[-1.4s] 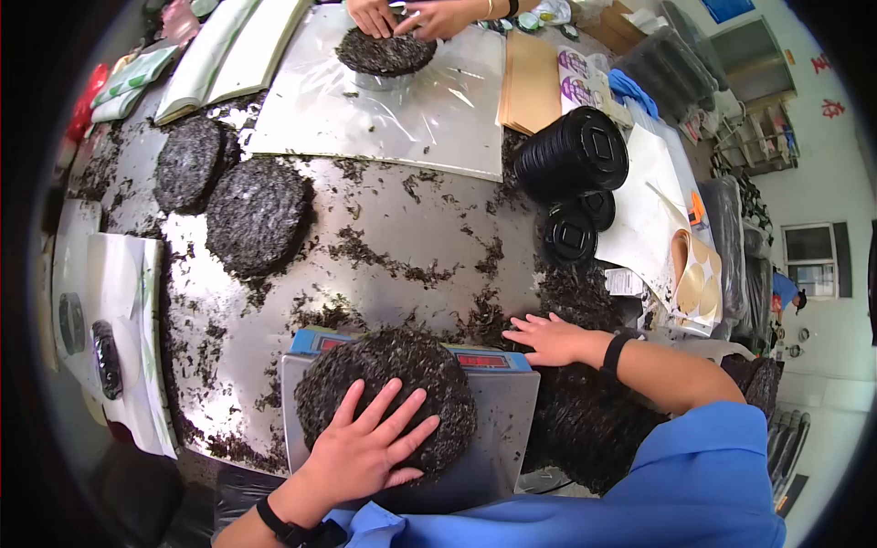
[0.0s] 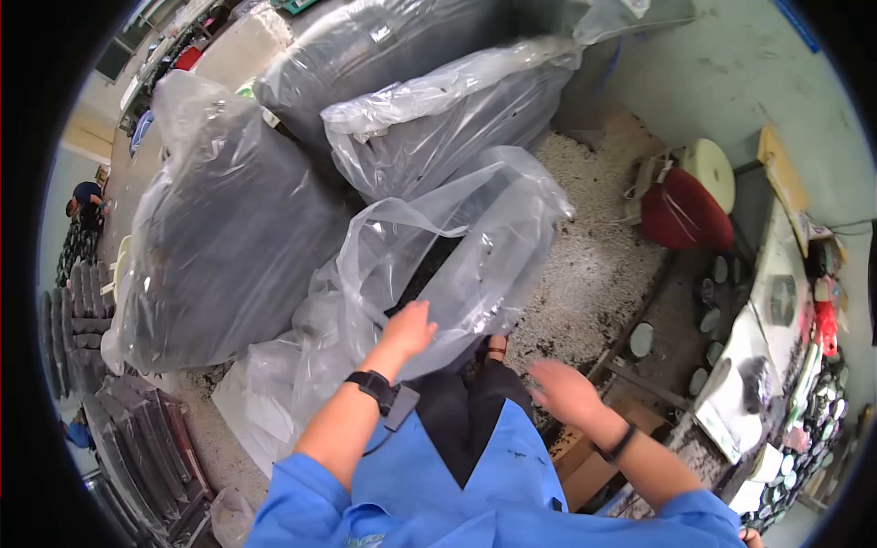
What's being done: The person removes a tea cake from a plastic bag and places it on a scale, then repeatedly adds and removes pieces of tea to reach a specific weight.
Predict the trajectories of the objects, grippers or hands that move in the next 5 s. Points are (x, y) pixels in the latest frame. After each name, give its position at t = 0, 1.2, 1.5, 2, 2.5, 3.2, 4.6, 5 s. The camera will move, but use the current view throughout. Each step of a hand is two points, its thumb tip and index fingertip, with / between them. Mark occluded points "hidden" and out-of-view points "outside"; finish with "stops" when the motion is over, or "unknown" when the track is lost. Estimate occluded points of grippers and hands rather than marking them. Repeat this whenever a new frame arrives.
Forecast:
large clear plastic bag: (445, 267) (487, 285) (495, 270) (466, 258) (466, 258) (466, 258) hidden hidden
tall stack of dark tea cakes: hidden (457, 329) (451, 313) (428, 320) (407, 356) (452, 273) (718, 542) (724, 538)
left hand: (433, 327)/(424, 301) (464, 261)/(453, 250) (436, 253)/(431, 262) (455, 283)/(449, 259) (459, 271)/(455, 253) (520, 235)/(499, 206) (711, 468)/(704, 465) unknown
right hand: (533, 393)/(532, 369) (523, 289)/(507, 295) (515, 293)/(501, 289) (474, 279)/(476, 280) (447, 374)/(427, 375) (562, 332)/(527, 326) outside unknown

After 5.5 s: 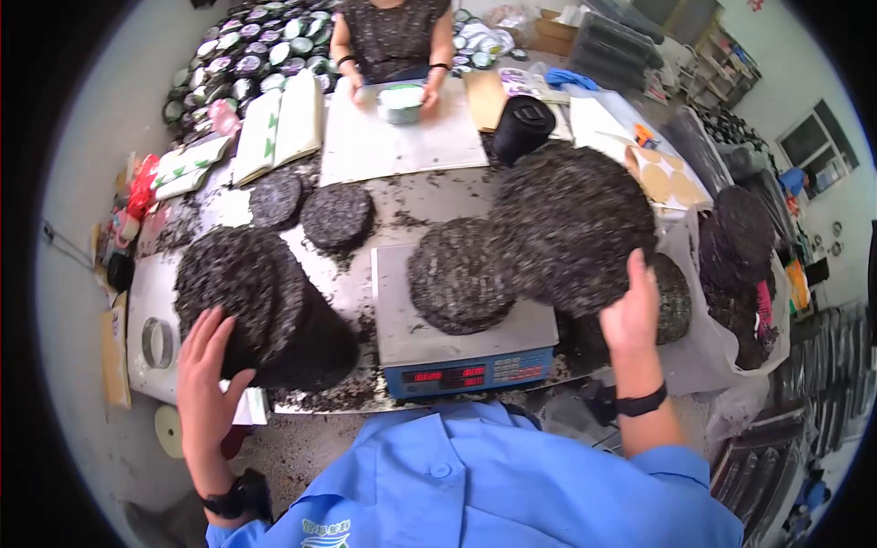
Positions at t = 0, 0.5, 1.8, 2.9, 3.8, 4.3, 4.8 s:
round dark tea cake: (571, 229) (584, 229) (461, 304) (412, 204) stops
round dark tea cake: hidden hidden hidden (240, 295) (460, 298) (510, 286) (518, 334)
left hand: (243, 376)/(226, 318) (461, 329)/(464, 279) (427, 326)/(404, 298) (248, 367)/(233, 313) (273, 365)/(256, 310) (450, 301)/(456, 273) (498, 336)/(510, 289)
right hand: (639, 247)/(623, 229) (639, 247)/(629, 231) (507, 281)/(510, 264) (411, 268)/(402, 246) (491, 327)/(464, 310) (552, 310)/(546, 275) (546, 299)/(545, 280)

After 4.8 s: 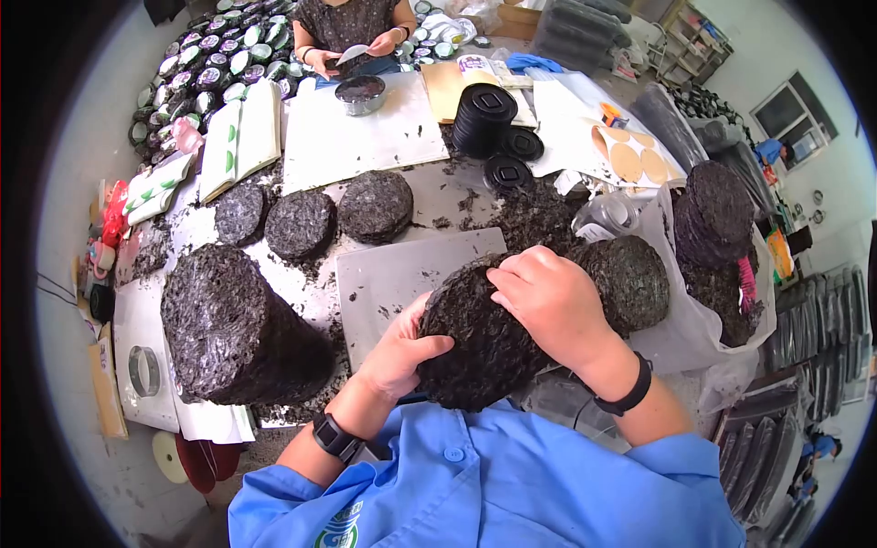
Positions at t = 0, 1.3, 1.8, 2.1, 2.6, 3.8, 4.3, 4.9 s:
round dark tea cake: (486, 332) (435, 296) stops
round dark tea cake: (217, 321) (217, 321) (217, 321) (217, 321) (205, 307) (433, 290) stops
left hand: (454, 344)/(464, 293) (445, 358)/(449, 305) (241, 371)/(217, 318) (245, 382)/(213, 331) (202, 370)/(187, 335) (317, 327)/(304, 286) (473, 325)/(471, 256) (449, 364)/(450, 307)
right hand: (502, 301)/(498, 282) (646, 238)/(651, 226) (625, 330)/(640, 282) (610, 317)/(626, 267) (287, 418)/(239, 372) (535, 305)/(550, 259) (550, 272)/(557, 232) (526, 307)/(511, 280)

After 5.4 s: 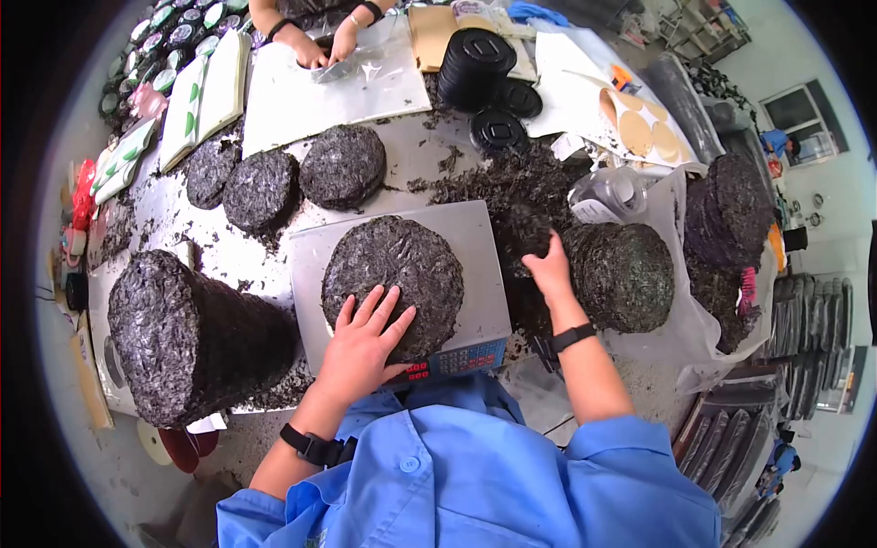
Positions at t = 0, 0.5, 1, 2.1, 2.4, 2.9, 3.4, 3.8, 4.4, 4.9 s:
round dark tea cake: (393, 288) (348, 263) (391, 304) (286, 142) (313, 169) (307, 167) stops
round dark tea cake: hidden hidden hidden (150, 322) (146, 320) (131, 295) (361, 295) (320, 339) hidden hidden
round dark tea cake: hidden hidden hidden hidden hidden hidden (156, 342) (101, 304) (369, 304) (354, 317)
small dark piece of tea: (528, 236) (405, 269) hidden hidden hidden hidden hidden hidden hidden hidden
left hand: (401, 369)/(412, 309) (339, 340)/(329, 280) (385, 368)/(379, 303) (206, 398)/(154, 345) (184, 396)/(160, 351) (100, 387)/(102, 348) (194, 422)/(155, 368) (86, 403)/(66, 379) (232, 373)/(187, 323) (323, 373)/(292, 308)
right hand: (526, 256)/(541, 228) (411, 332)/(383, 281) (529, 325)/(547, 288) (323, 121)/(327, 115) (333, 157)/(351, 145) (179, 213)/(193, 177) (402, 377)/(378, 329) (334, 363)/(336, 273) (444, 291)/(456, 260) (537, 283)/(536, 252)

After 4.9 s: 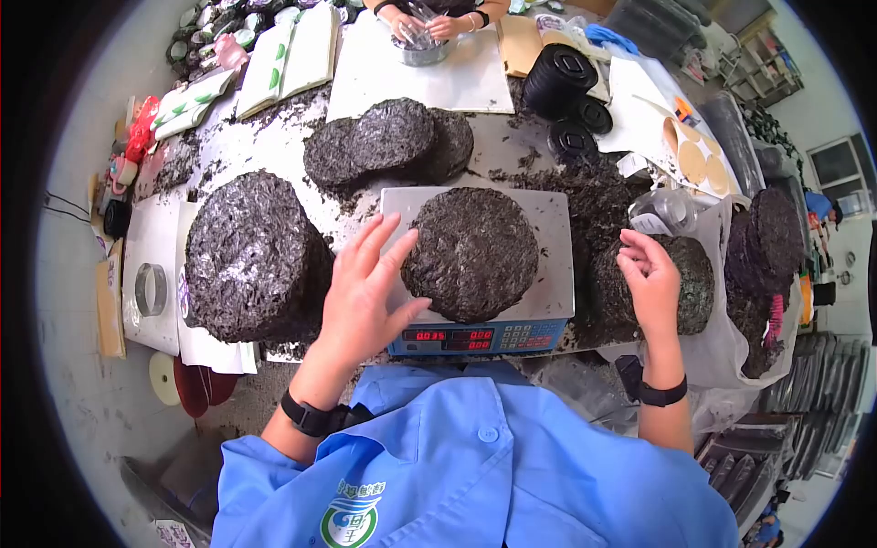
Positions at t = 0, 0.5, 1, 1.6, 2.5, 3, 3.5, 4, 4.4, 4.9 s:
round dark tea cake: (469, 253) (463, 252) (474, 250) (481, 254) (485, 250) (485, 250) (485, 250) (462, 214) (480, 253) (483, 255)
small dark piece of tea: hidden hidden hidden hidden hidden hidden (592, 197) (510, 217) hidden hidden
left hand: (418, 305)/(415, 232) (456, 323)/(476, 276) (463, 320)/(471, 257) (435, 320)/(449, 261) (463, 324)/(488, 266) (459, 323)/(488, 270) (456, 309)/(485, 268) (424, 285)/(442, 236) (438, 316)/(472, 272) (448, 321)/(462, 275)
right hand: (616, 258)/(618, 233) (488, 236)/(490, 235) (651, 187)/(653, 185) (530, 264)/(542, 227) (561, 271)/(581, 261) (581, 253)/(597, 219) (579, 211)/(588, 197) (505, 269)/(513, 218) (611, 256)/(631, 217) (513, 244)/(528, 225)

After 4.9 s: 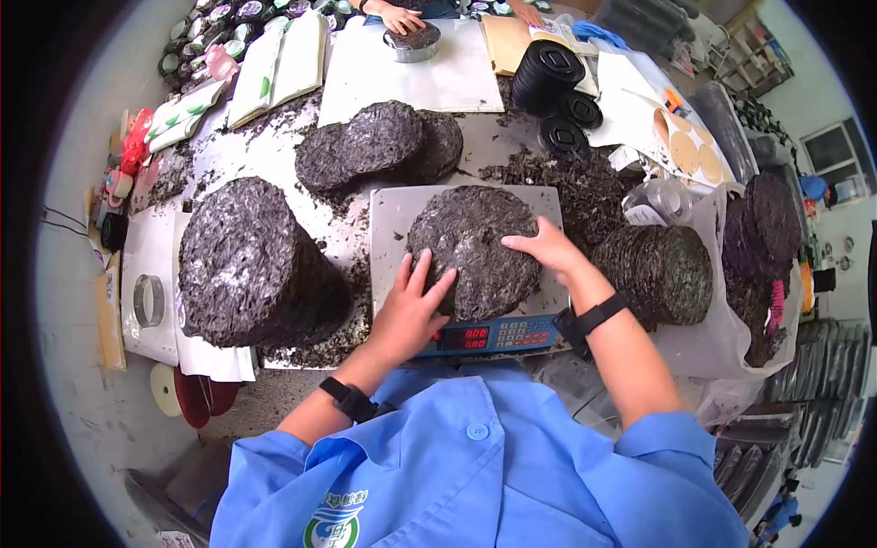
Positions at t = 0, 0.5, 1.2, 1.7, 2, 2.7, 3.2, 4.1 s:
round dark tea cake: (474, 252) (481, 243) (488, 228) (494, 241) (493, 240) (509, 112) (471, 130) (383, 116)
round dark tea cake: hidden hidden hidden hidden (233, 260) (233, 260) (233, 260) (213, 239)
left hand: (441, 320)/(452, 272) (452, 312)/(463, 255) (446, 293)/(447, 243) (450, 311)/(460, 254) (432, 290)/(432, 228) (289, 308)/(249, 215) (267, 331)/(237, 254) (211, 306)/(190, 255)
right hand: (503, 240)/(519, 221) (540, 205)/(537, 199) (501, 253)/(502, 232) (592, 225)/(609, 213) (577, 188)/(590, 163) (544, 114)/(540, 107) (492, 129)/(499, 132) (452, 155)/(415, 104)

